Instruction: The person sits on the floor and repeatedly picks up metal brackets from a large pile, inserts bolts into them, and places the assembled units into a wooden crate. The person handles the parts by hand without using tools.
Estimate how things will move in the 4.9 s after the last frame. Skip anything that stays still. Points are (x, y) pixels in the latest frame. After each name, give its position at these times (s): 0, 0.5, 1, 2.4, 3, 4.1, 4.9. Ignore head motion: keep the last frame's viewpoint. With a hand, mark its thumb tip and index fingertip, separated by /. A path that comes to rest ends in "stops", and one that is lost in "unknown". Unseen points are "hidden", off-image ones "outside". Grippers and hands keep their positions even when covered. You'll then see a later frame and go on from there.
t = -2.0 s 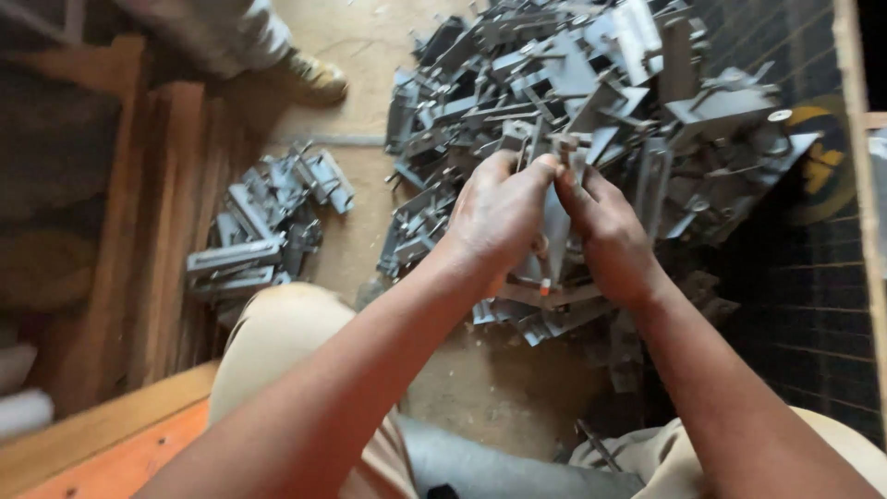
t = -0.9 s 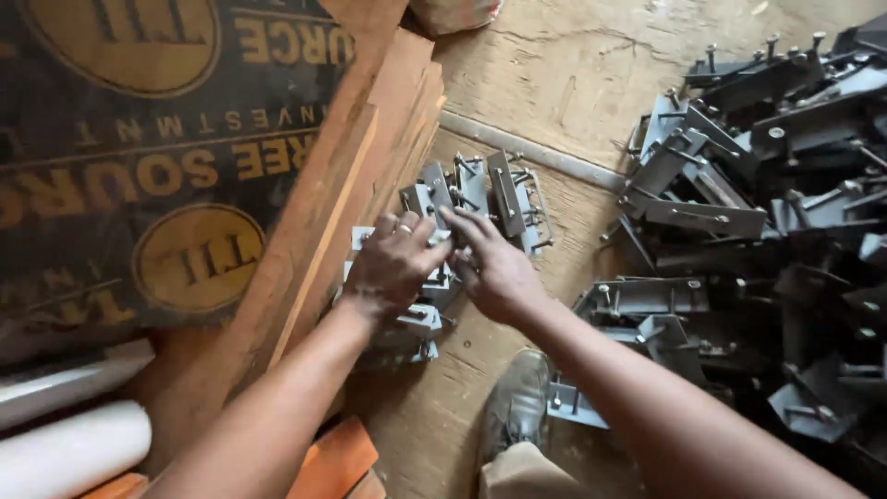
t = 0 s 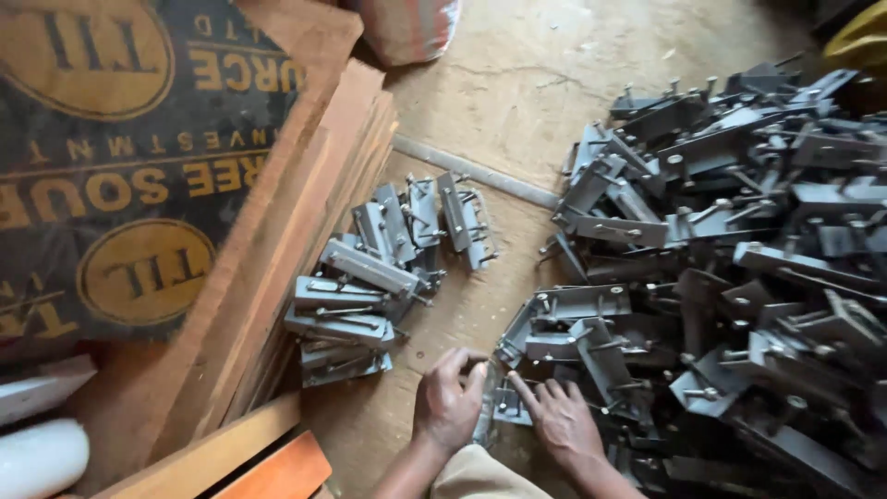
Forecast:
grey metal bracket with bolts: (511, 405) (638, 425) outside outside outside outside outside
left hand: (481, 367)/(489, 367) (498, 327)/(509, 325) outside outside outside outside outside
right hand: (539, 406)/(514, 371) (654, 423)/(633, 416) outside outside outside outside outside

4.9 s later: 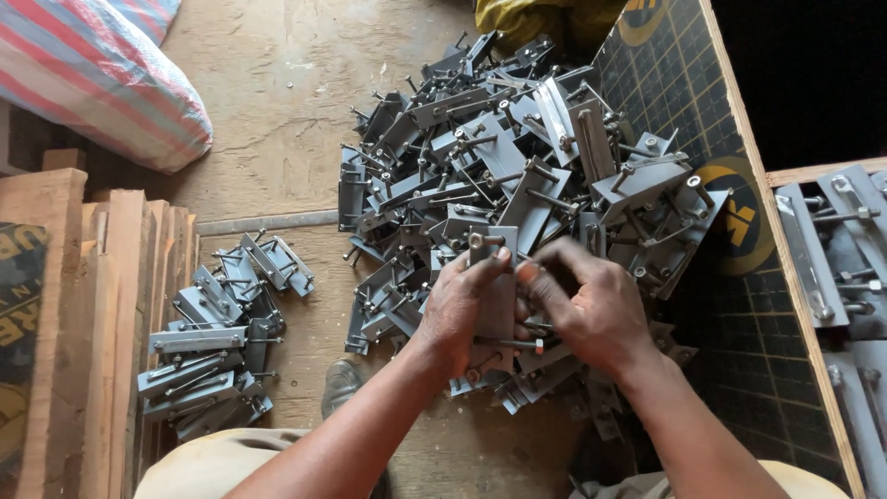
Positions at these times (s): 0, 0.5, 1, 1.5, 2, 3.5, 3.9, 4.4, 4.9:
grey metal bracket with bolts: (493, 302) (467, 284) (469, 281) (465, 273) (470, 277) (476, 281) (497, 302) (500, 304) (497, 311)
left hand: (509, 250)/(511, 265) (461, 226)/(467, 242) (466, 223)/(468, 239) (462, 224)/(467, 242) (467, 223)/(469, 242) (505, 256)/(477, 254) (489, 240)/(502, 253) (486, 236)/(501, 254) (487, 229)/(504, 257)
right hand: (523, 273)/(529, 286) (508, 323)/(512, 309) (508, 282)/(530, 324) (498, 318)/(507, 297) (508, 287)/(534, 327) (524, 268)/(534, 244) (525, 265)/(532, 242) (564, 237)/(546, 266) (541, 259)/(540, 244)

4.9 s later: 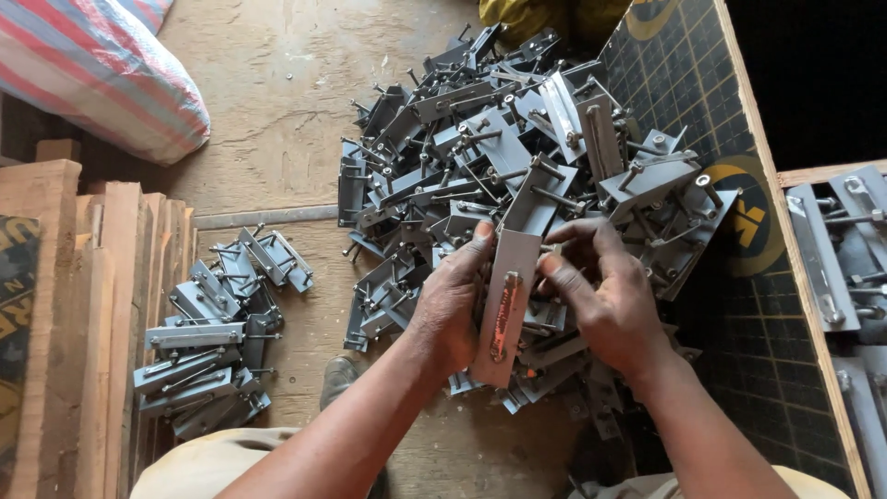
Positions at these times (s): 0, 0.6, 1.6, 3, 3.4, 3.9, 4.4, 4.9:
grey metal bracket with bolts: (504, 308) (509, 312) (509, 312) (484, 281) (468, 266) stops
left hand: (495, 223)/(512, 252) (498, 225)/(513, 259) (503, 221)/(517, 259) (479, 206)/(480, 238) (480, 215)/(456, 236) (482, 205)/(462, 230) stops
right hand: (551, 255)/(550, 240) (568, 236)/(549, 274) (566, 240)/(544, 274) (526, 284)/(529, 292) (523, 286)/(540, 334) (517, 282)/(538, 321) (512, 319)/(516, 304) (511, 306)/(516, 309)

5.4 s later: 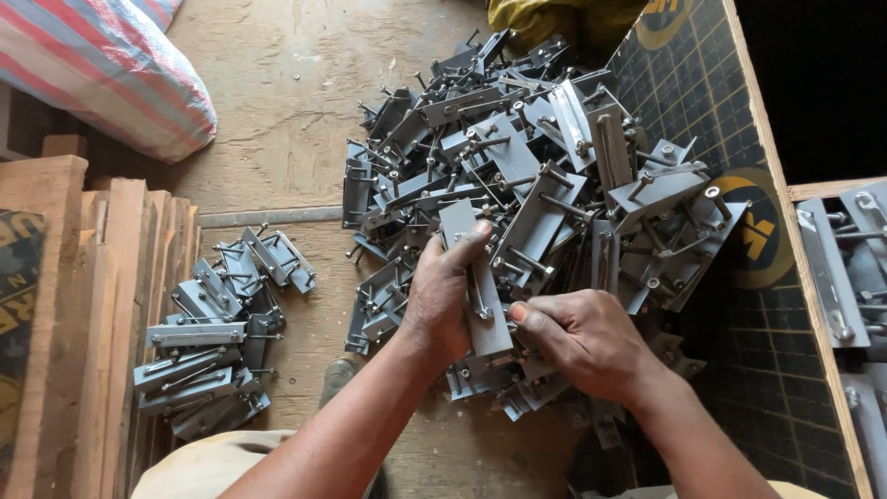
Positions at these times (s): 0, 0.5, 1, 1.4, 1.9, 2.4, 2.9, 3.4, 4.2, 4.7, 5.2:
grey metal bracket with bolts: (475, 277) (472, 277) (474, 278) (477, 277) (471, 269) (491, 292) (401, 293) (180, 291) (198, 257) stops
grey metal bracket with bolts: hidden hidden hidden hidden hidden hidden hidden (409, 319) (409, 319) (402, 312) (324, 305)
left hand: (493, 216)/(474, 236) (493, 213)/(471, 238) (492, 216)/(472, 236) (486, 222)/(474, 236) (461, 217)/(472, 218) (445, 222)/(505, 214) (412, 265)/(423, 277) (213, 284)/(181, 289) (216, 265)/(219, 258) (327, 288)/(324, 291) (309, 266)/(363, 238)
right hand: (517, 301)/(540, 346) (511, 303)/(529, 334) (513, 311)/(526, 336) (514, 302)/(544, 348) (526, 287)/(531, 329) (546, 272)/(512, 271) (470, 298)/(455, 258) (206, 318)/(223, 288) (288, 325)/(295, 325) (395, 323)/(395, 276) (320, 271)/(358, 204)

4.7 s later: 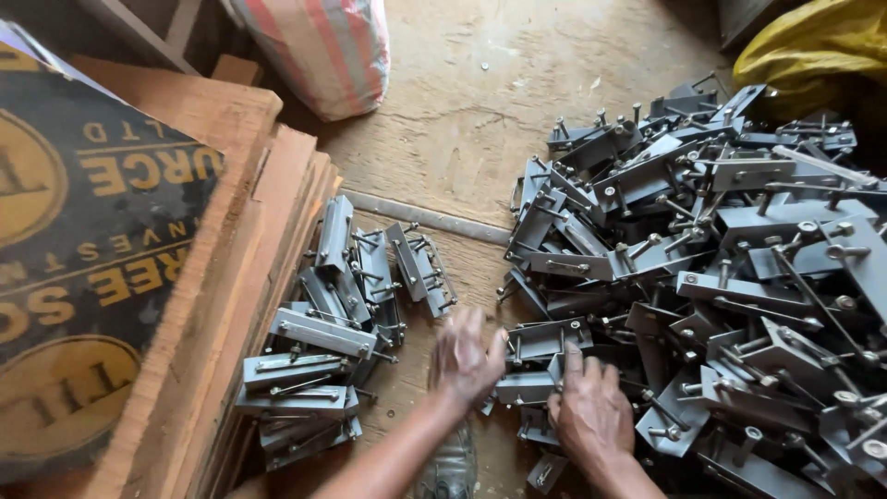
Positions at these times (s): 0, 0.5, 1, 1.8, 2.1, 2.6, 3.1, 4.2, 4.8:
grey metal bracket with bolts: (571, 388) (741, 484) outside outside outside outside outside outside outside
left hand: (496, 332)/(488, 333) (820, 450)/(746, 359) outside outside outside outside outside outside outside
right hand: (555, 398)/(572, 341) (833, 463)/(786, 317) outside outside outside outside outside outside outside

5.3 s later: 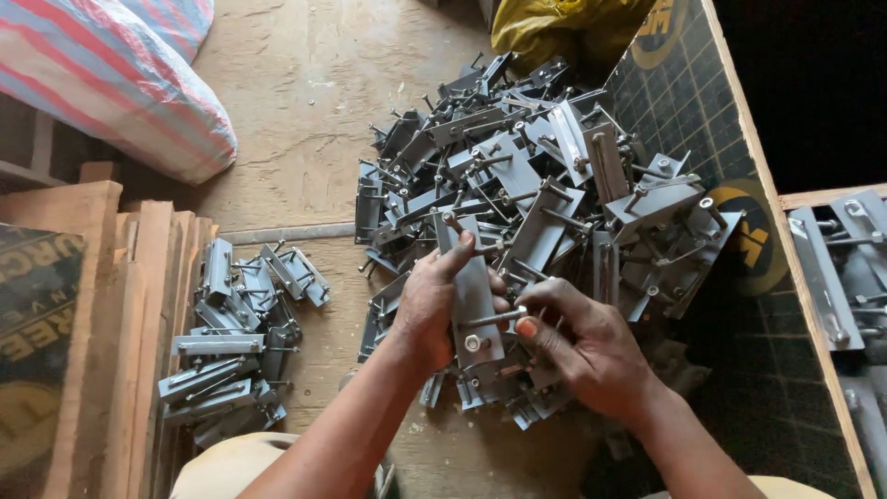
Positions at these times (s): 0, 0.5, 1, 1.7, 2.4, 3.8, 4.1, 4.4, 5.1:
grey metal bracket with bolts: (473, 294) (481, 301) (479, 297) (479, 296) (486, 296) (499, 308) stops
left hand: (472, 233)/(475, 252) (490, 243)/(486, 257) (485, 239)/(488, 253) (485, 235)/(484, 255) (495, 238)/(496, 256) (501, 312)/(493, 286) (494, 317)/(490, 292) (514, 308)/(492, 297) (523, 311)/(496, 296)
right hand: (522, 326)/(518, 308) (524, 312)/(536, 347) (511, 336)/(523, 319) (515, 338)/(523, 318) (515, 337)/(511, 323) (532, 297)/(537, 297) (543, 289)/(539, 303) (552, 278)/(537, 319) (544, 282)/(541, 316)

